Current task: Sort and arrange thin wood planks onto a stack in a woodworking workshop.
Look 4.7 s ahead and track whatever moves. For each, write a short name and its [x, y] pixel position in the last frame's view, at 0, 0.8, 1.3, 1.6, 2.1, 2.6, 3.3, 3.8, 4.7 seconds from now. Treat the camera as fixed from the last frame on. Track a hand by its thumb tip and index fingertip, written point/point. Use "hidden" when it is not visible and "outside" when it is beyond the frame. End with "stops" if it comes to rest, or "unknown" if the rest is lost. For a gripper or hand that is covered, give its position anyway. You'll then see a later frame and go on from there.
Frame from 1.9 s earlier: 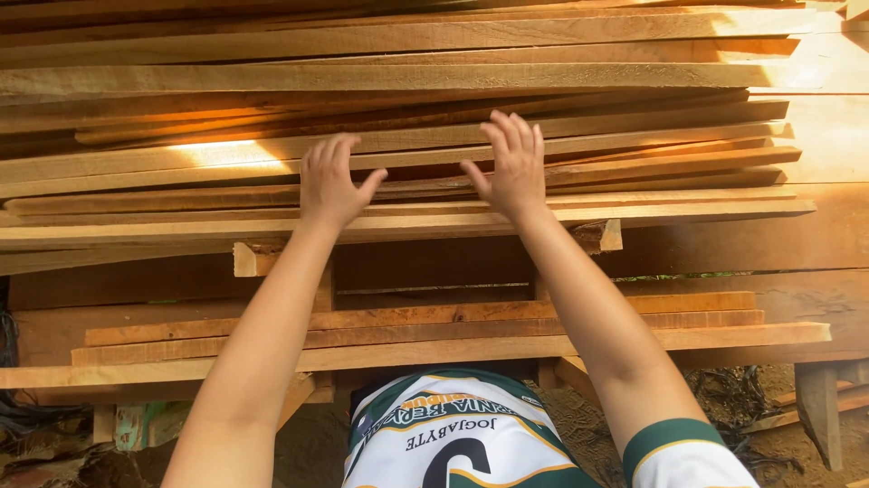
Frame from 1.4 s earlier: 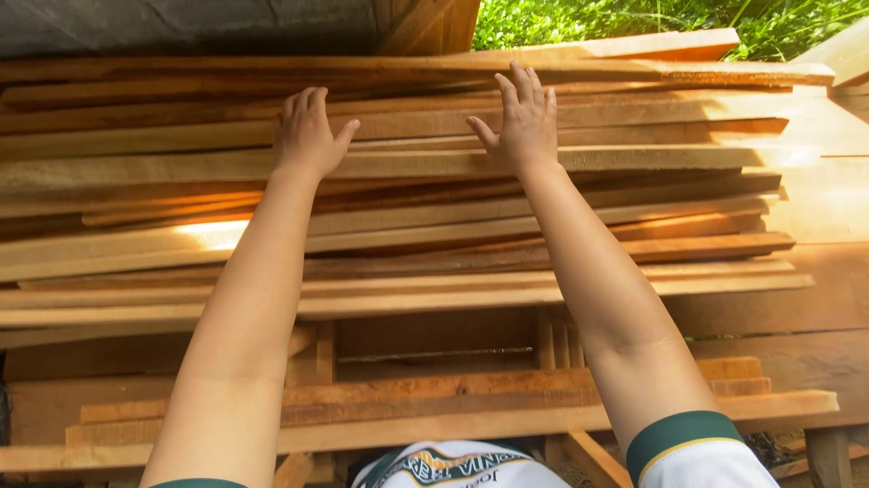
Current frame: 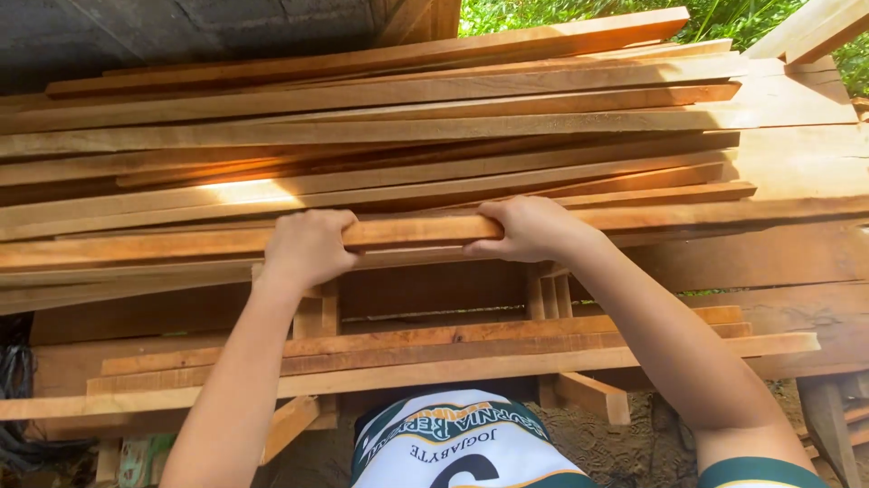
long orange-brown wood plank: [421, 230] [423, 305] [425, 327] [423, 329] [426, 349] [425, 363] stops
left hand: [351, 261]/[349, 239] [400, 316]/[389, 296] [405, 329]/[389, 323] [401, 334]/[382, 327] [402, 365]/[388, 344] [409, 397]/[392, 352] [404, 396]/[389, 356] [411, 395]/[390, 356] [400, 380]/[392, 357]
right hand: [470, 254]/[485, 228] [461, 313]/[467, 294] [448, 327]/[464, 313] [448, 330]/[464, 317] [457, 361]/[465, 343] [444, 388]/[453, 348] [439, 391]/[450, 346] [438, 389]/[452, 348] [435, 377]/[447, 355]

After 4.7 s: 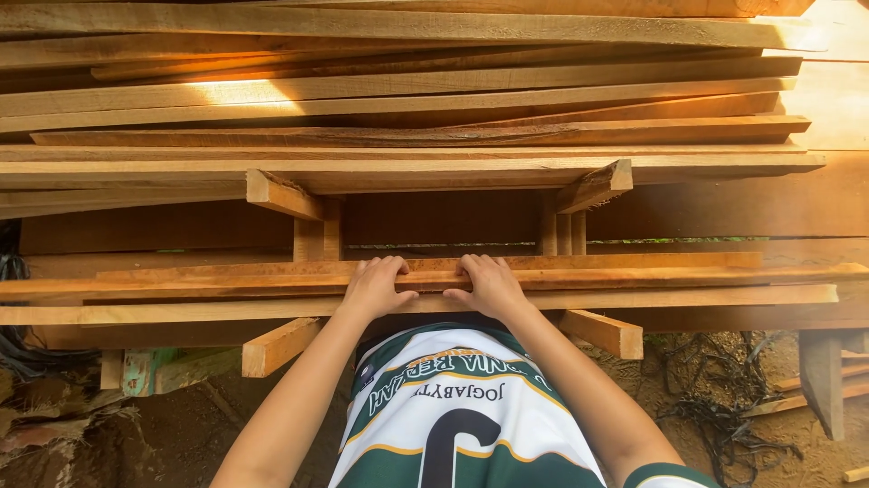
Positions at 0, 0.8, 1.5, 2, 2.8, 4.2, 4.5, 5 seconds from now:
long orange-brown wood plank: [434, 278] [435, 280] [433, 294] [439, 295] stops
shorter brown wood plank: [458, 0] [458, 0] [458, 0] [458, 0] [458, 0] [458, 0] outside [448, 21]
long pale wood plank: [414, 23] [414, 23] [414, 23] [414, 23] [414, 23] [414, 23] [434, 7] [426, 66]
left hand: [411, 295]/[405, 274] [419, 302]/[411, 274] [404, 311]/[406, 285] [408, 311]/[410, 286] [425, 281]/[405, 256] [405, 56]/[390, 46] [401, 24]/outside [372, 40]/outside
right hand: [448, 294]/[461, 274] [453, 295]/[459, 275] [460, 310]/[456, 285] [438, 253]/[456, 249] [434, 280]/[464, 262] [488, 27]/outside [484, 35]/outside [476, 29]/outside

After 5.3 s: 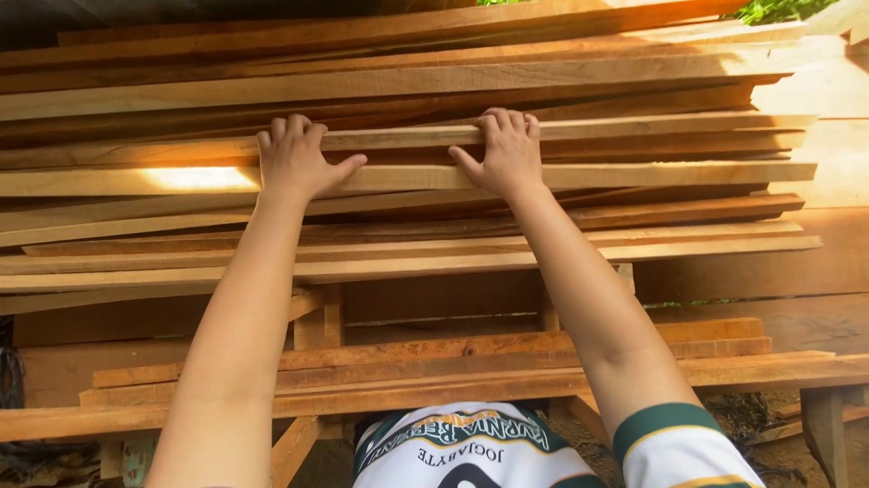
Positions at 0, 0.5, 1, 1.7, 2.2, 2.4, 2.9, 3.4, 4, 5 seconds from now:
shorter brown wood plank: [428, 137] [430, 162] [428, 164] [423, 172] [417, 153] [412, 184] [425, 319] [419, 296] [421, 301] [414, 331]
long pale wood plank: [407, 178] [410, 182] [408, 184] [399, 238] stops
left hand: [360, 159]/[320, 133] [366, 196]/[331, 171] [341, 161]/[333, 159] [338, 174]/[330, 172] [356, 176]/[323, 147] [351, 207]/[321, 177] [369, 332]/[355, 318] [387, 307]/[377, 288] [392, 308]/[377, 294] [395, 352]/[377, 319]
right hand: [454, 152]/[479, 123] [459, 192]/[482, 168] [462, 168]/[468, 154] [448, 172]/[477, 166] [459, 161]/[488, 132] [476, 189]/[499, 163] [479, 314]/[496, 302] [467, 301]/[483, 281] [456, 306]/[476, 288] [439, 332]/[459, 317]

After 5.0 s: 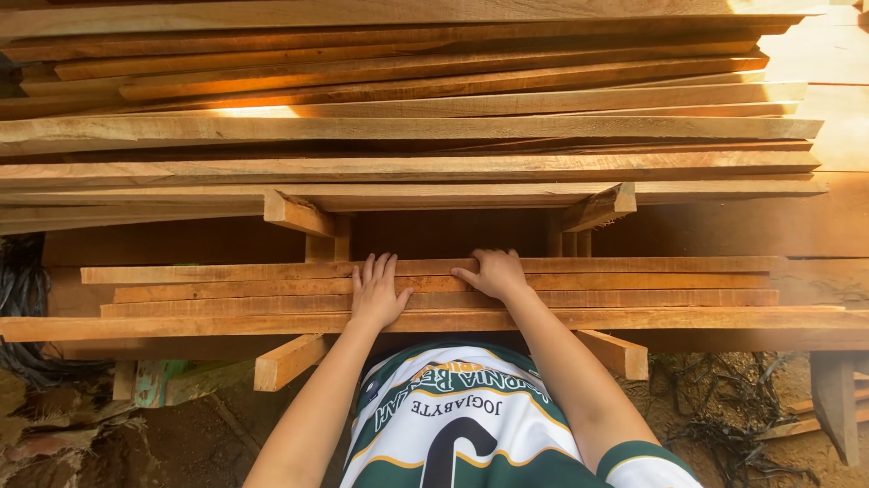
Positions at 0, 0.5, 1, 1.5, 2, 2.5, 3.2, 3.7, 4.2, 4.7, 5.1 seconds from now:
right hand: [454, 268]/[473, 259] [453, 272]/[474, 258] [453, 266]/[470, 260] [446, 268]/[470, 263] [446, 268]/[472, 262] [447, 270]/[472, 261] [448, 268]/[473, 261] [453, 261]/[470, 255] [452, 265]/[468, 255] [446, 266]/[464, 259] [437, 280]/[469, 265]

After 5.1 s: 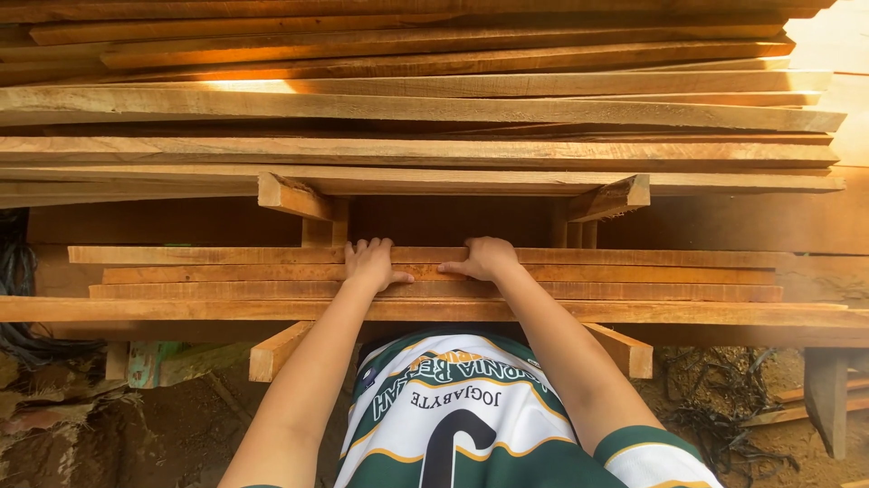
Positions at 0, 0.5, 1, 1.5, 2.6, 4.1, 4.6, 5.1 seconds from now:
long orange-brown wood plank: [440, 312] [440, 312] [444, 309] [443, 293] stops
long pale wood plank: [418, 150] [418, 150] [418, 150] [418, 150] [460, 107] [430, 271] stops
left hand: [413, 277]/[389, 247] [413, 287]/[396, 246] [419, 319]/[427, 298] [428, 234]/[421, 223] [415, 127]/[380, 91] [411, 268]/[408, 265] [423, 296]/[403, 262] [411, 280]/[392, 268]
right hand: [437, 267]/[469, 252] [436, 268]/[468, 251] [438, 266]/[468, 251] [442, 225]/[450, 212] [535, 126]/[568, 89] [462, 276]/[467, 264] [450, 278]/[464, 266] [453, 283]/[466, 267]

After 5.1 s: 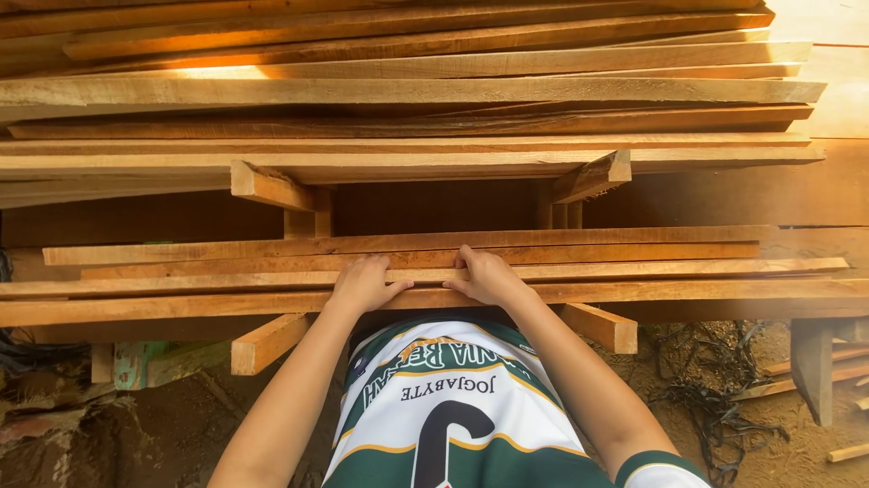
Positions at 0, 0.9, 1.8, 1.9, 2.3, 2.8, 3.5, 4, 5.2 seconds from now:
long orange-brown wood plank: [434, 298] [434, 298] [434, 298] [434, 298] [426, 308] [435, 304] [426, 305] [420, 313] [423, 272]
left hand: [406, 284]/[386, 272] [425, 295]/[407, 270] [424, 311]/[408, 263] [410, 304]/[406, 261] [410, 311]/[403, 271] [406, 307]/[401, 267] [409, 304]/[401, 266] [409, 316]/[407, 271] [411, 280]/[402, 261]
right hand: [448, 286]/[461, 269] [447, 280]/[452, 270] [445, 273]/[460, 263] [443, 270]/[459, 259] [432, 305]/[452, 272] [446, 313]/[445, 268] [438, 311]/[444, 265] [441, 316]/[446, 272] [443, 277]/[448, 262]

